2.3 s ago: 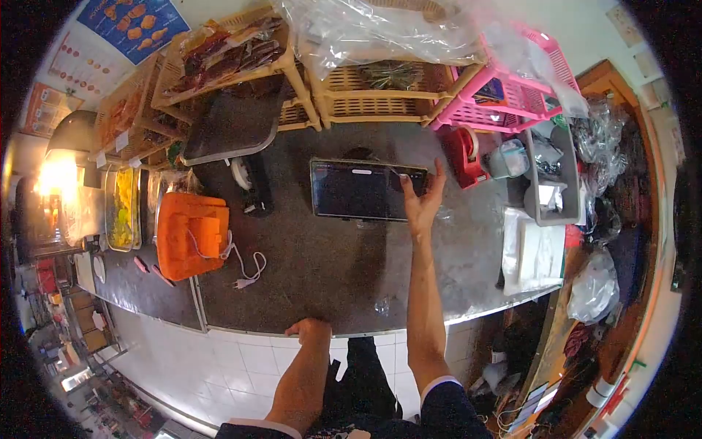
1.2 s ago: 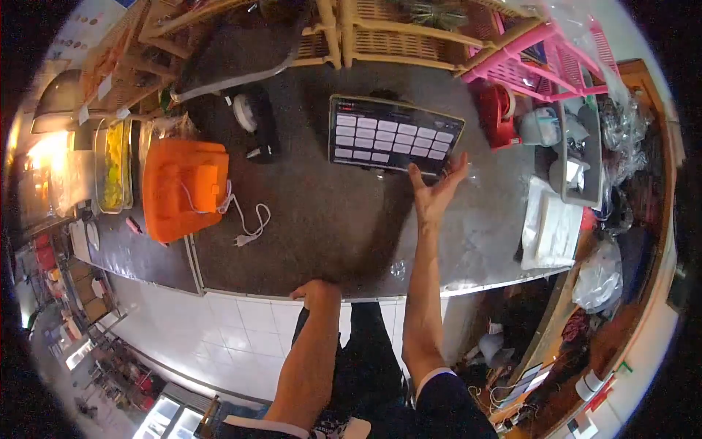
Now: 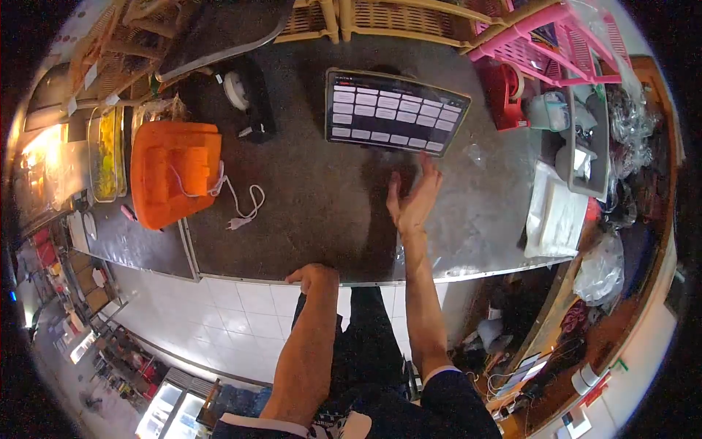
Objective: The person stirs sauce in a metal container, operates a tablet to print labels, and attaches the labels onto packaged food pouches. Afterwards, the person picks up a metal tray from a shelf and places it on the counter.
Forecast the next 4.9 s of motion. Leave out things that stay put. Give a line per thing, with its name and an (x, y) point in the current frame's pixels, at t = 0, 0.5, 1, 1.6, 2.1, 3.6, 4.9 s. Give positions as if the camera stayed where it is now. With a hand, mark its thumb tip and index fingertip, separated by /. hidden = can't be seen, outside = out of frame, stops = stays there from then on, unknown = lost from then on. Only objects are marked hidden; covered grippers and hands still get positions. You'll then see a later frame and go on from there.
left hand: (288, 273)/(317, 276) (289, 275)/(313, 281) (299, 263)/(310, 278) (334, 279)/(318, 274) (334, 281)/(324, 269) (329, 289)/(320, 283) (331, 287)/(324, 275)
right hand: (400, 176)/(424, 154) (389, 187)/(410, 166) (368, 170)/(384, 146) (391, 161)/(410, 141) (392, 154)/(412, 136) (405, 156)/(427, 140) (405, 168)/(429, 152)

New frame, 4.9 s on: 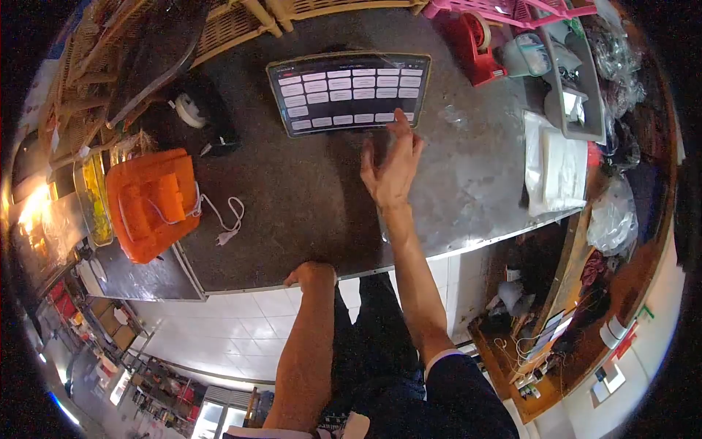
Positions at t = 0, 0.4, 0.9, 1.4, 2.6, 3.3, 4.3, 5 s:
right hand: (373, 147)/(394, 124) (384, 138)/(405, 119) (368, 141)/(388, 116) (365, 139)/(386, 113) (306, 153)/(316, 124) (281, 154)/(290, 112) (325, 144)/(353, 107) (330, 170)/(352, 135)

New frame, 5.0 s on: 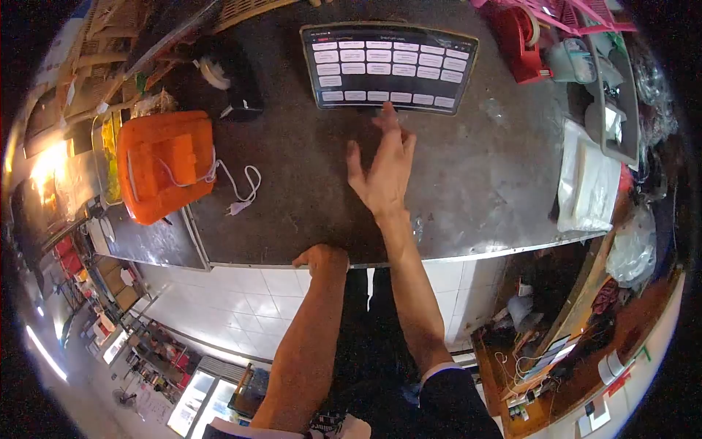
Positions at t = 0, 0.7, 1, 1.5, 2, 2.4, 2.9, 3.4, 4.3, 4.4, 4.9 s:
right hand: (359, 145)/(387, 110) (356, 154)/(382, 118) (343, 145)/(359, 111) (314, 141)/(321, 104) (418, 114)/(457, 84) (419, 110)/(449, 84) (393, 155)/(425, 121) (375, 150)/(398, 119) (402, 103)/(425, 76) (401, 111)/(427, 81) (387, 141)/(414, 107)

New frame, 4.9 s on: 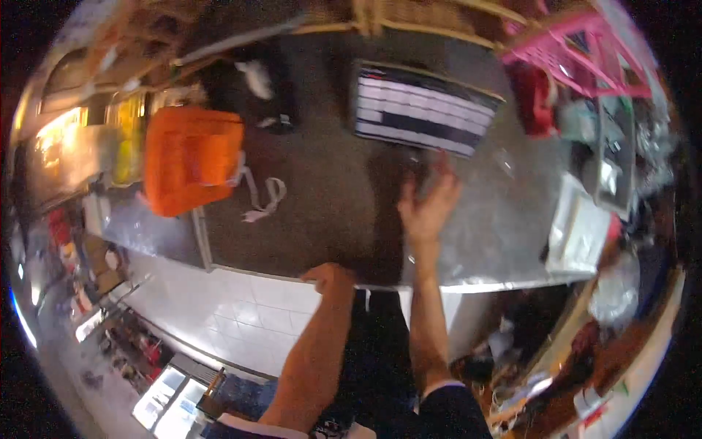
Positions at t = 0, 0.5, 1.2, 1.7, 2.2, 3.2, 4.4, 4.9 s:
white label backing strip: hidden hidden hidden hidden hidden hidden (53, 210) (69, 186)
left hand: (356, 278)/(332, 280) (344, 265)/(328, 273) (350, 280)/(338, 268) (350, 277)/(340, 267) (324, 265)/(327, 273) (165, 288)/(170, 285) (58, 227)/(60, 225) (68, 177)/(70, 178)
right hand: (414, 179)/(443, 153) (411, 183)/(437, 158) (414, 140)/(443, 114) (433, 178)/(458, 161) (447, 228)/(466, 220) (190, 305)/(191, 299) (78, 234)/(79, 231) (78, 244)/(80, 243)

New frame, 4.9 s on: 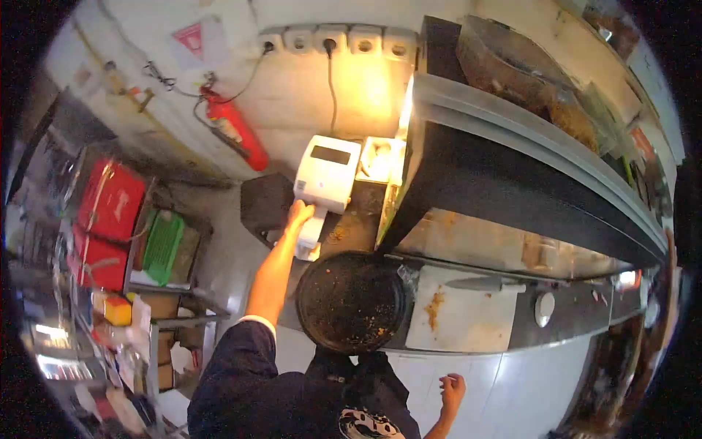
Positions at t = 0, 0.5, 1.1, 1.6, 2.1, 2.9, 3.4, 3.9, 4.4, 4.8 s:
white label backing strip: (313, 227) (310, 224) (314, 220) (507, 388) (589, 421) (643, 359) (660, 317) (663, 294) stops
left hand: (312, 205)/(305, 208) (312, 204)/(309, 203) (314, 210)/(311, 214) (506, 372)/(500, 375) (583, 416)/(581, 415) (638, 364)/(638, 359) (657, 319)/(656, 316) (662, 293)/(660, 286) (664, 287)/(661, 279) (664, 288)/(661, 278)
right hand: (444, 377)/(446, 376) (386, 372)/(392, 370) (389, 384)/(394, 383) (489, 414)/(490, 413) (589, 422)/(591, 422) (641, 362)/(642, 363) (660, 319)/(663, 315) (665, 292)/(666, 287) (665, 285)/(666, 282) (664, 283)/(665, 280)

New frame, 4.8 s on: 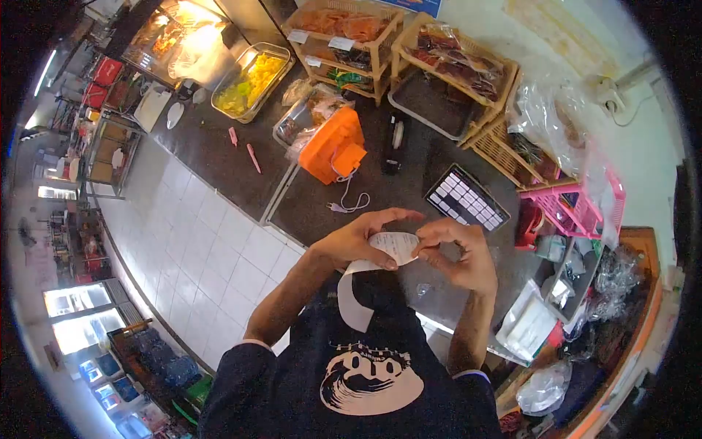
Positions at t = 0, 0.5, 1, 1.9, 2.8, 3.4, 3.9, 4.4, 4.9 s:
white label backing strip: (360, 269) (355, 271) (379, 210) (364, 212) (371, 173) (349, 183) (328, 122) (313, 119) (316, 102)
white printed sticker label: hidden hidden hidden (397, 237) (394, 209) (416, 204) (433, 137) (432, 90) (447, 56)
left hand: (394, 270)/(418, 216) (384, 276)/(410, 223) (373, 232)/(371, 221) (386, 235)/(385, 237) (345, 194)/(354, 189) (321, 180)/(331, 176) (304, 133)/(314, 125) (297, 126)/(305, 121) (295, 109)/(303, 106)
right hand: (422, 256)/(423, 241) (410, 255)/(411, 232) (416, 234)/(425, 212) (409, 235)/(423, 213) (399, 226)/(416, 203) (419, 200)/(438, 172) (439, 128)/(446, 115) (437, 79)/(441, 60) (453, 72)/(451, 39)

